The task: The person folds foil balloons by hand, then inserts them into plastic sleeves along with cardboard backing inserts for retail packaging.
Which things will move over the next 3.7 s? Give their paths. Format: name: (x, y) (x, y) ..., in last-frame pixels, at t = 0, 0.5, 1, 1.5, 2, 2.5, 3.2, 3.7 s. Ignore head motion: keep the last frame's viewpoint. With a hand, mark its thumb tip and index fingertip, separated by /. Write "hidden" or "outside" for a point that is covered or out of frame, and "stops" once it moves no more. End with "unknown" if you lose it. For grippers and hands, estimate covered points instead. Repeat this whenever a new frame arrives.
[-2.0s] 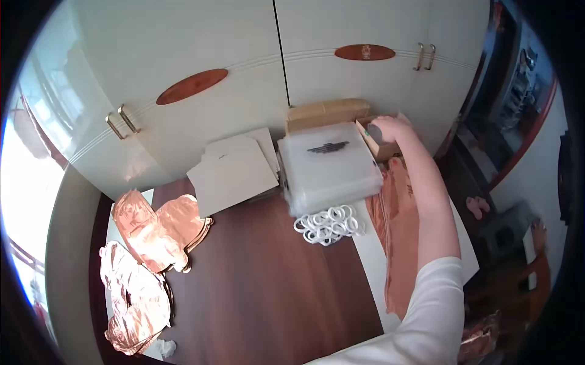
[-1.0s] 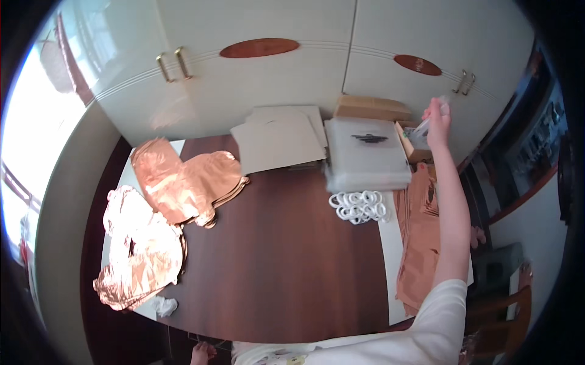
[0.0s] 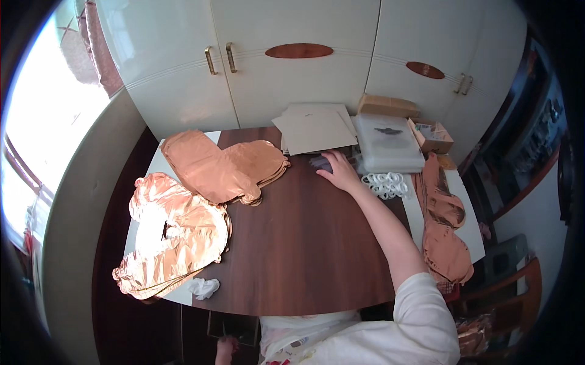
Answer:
left hand: (230, 337)/(235, 340) (210, 317)/(212, 316) (220, 318)/(226, 323) (234, 326)/(232, 323) (229, 322)/(231, 321) (233, 324)/(233, 326) (220, 328)/(219, 328) (191, 284)/(184, 277)
right hand: (317, 171)/(324, 153) (331, 175)/(347, 151) (331, 166)/(339, 146) (330, 161)/(329, 153) (354, 155)/(352, 155) (338, 162)/(338, 158) (336, 169)/(336, 167) (328, 167)/(332, 166)

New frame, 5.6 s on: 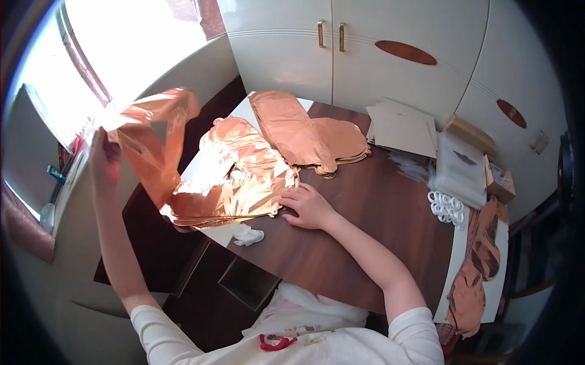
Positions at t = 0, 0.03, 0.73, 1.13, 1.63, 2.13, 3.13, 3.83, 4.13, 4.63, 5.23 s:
rose gold letter A foil balloon: (146, 137) (136, 139) (308, 187) (279, 233) (376, 232) (361, 231) stops
rose gold shaped foil balloon: (475, 269) (475, 269) (475, 269) (475, 269) (475, 269) (475, 269) (475, 269) (477, 268) (479, 268) (480, 265) (532, 272)
left hand: (104, 135)/(108, 131) (96, 131)/(99, 126) (239, 288)/(278, 232) (165, 226)/(201, 166) (329, 244)/(347, 210) (301, 227)/(311, 203) (267, 215)/(276, 201) (361, 254)/(375, 242) (422, 274)/(431, 264) (462, 296)/(461, 279) (442, 310)/(458, 289)
right hand: (282, 217)/(277, 201) (283, 217)/(279, 200) (342, 234)/(375, 194) (361, 244)/(370, 231) (416, 248)/(414, 256) (398, 255)/(410, 229) (264, 248)/(267, 229) (465, 266)/(480, 256) (471, 268)/(478, 260) (480, 271)/(485, 265) unknown

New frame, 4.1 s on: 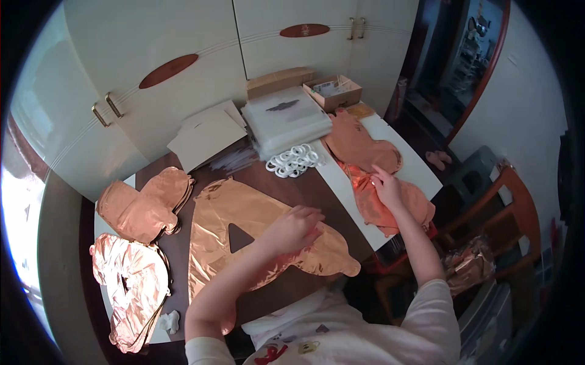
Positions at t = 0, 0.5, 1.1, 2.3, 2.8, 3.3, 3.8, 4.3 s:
rose gold shaped foil balloon: (377, 171) (377, 167) (436, 125) (261, 255) (262, 247) (265, 247) stops
left hand: (318, 231)/(320, 216) (385, 205)/(371, 192) (380, 229)/(377, 200) (223, 232)/(210, 218) (213, 225)/(210, 216) (244, 251)/(232, 221) unknown
right hand: (371, 176)/(372, 164) (383, 169)/(383, 161) (456, 104)/(458, 96) (253, 269)/(236, 249) (291, 228)/(282, 204) (292, 226)/(281, 201) (298, 229)/(287, 202) unknown

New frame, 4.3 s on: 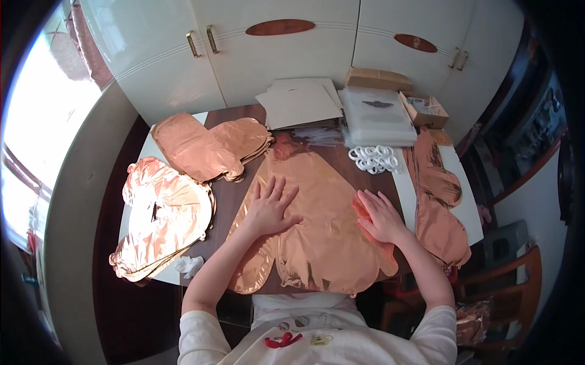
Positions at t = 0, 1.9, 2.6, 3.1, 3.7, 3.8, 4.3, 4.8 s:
rose gold shaped foil balloon with valve tab: (209, 148) (201, 145) (199, 140) (201, 142) (196, 137) (194, 128) (196, 160) (222, 180)
left hand: (299, 217)/(294, 186) (207, 181)/(199, 177) (213, 183)/(212, 179) (213, 182)/(205, 175) (214, 183)/(203, 171) (215, 183)/(207, 172) (180, 168)/(194, 168) (219, 178)/(217, 180)

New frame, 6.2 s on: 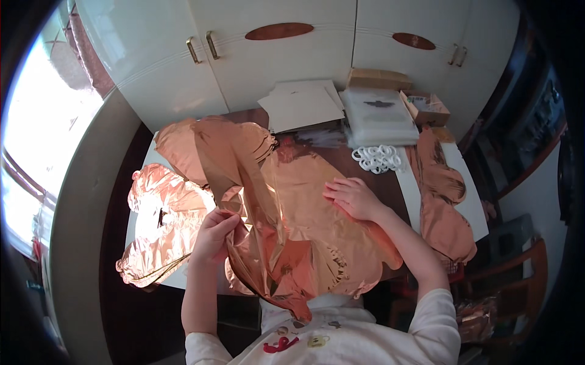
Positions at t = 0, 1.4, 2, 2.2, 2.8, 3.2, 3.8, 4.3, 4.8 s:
rose gold shaped foil balloon with valve tab: (251, 214) (321, 226) stops
left hand: (234, 214)/(234, 215) (281, 219)/(281, 213) (279, 221)/(276, 232) (279, 221)/(276, 230) (267, 234)/(264, 232) (269, 247)/(272, 241) (271, 246)/(276, 239) (299, 235)/(302, 203) unknown
right hand: (336, 201)/(326, 193) (333, 201)/(328, 186) (333, 201)/(328, 186) (332, 202)/(328, 186) (333, 202)/(330, 183) (337, 217)/(331, 202) (332, 230)/(324, 207) (342, 206)/(337, 190) (340, 197)/(344, 179)

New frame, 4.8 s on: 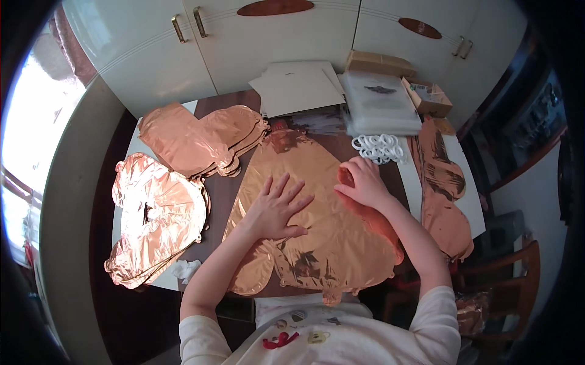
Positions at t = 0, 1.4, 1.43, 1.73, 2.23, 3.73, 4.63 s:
right hand: (337, 188)/(342, 168) (320, 237)/(321, 196) (320, 237)/(321, 196) (328, 204)/(323, 192) (330, 215)/(317, 166) (364, 266)/(368, 237) (361, 292)/(369, 274)

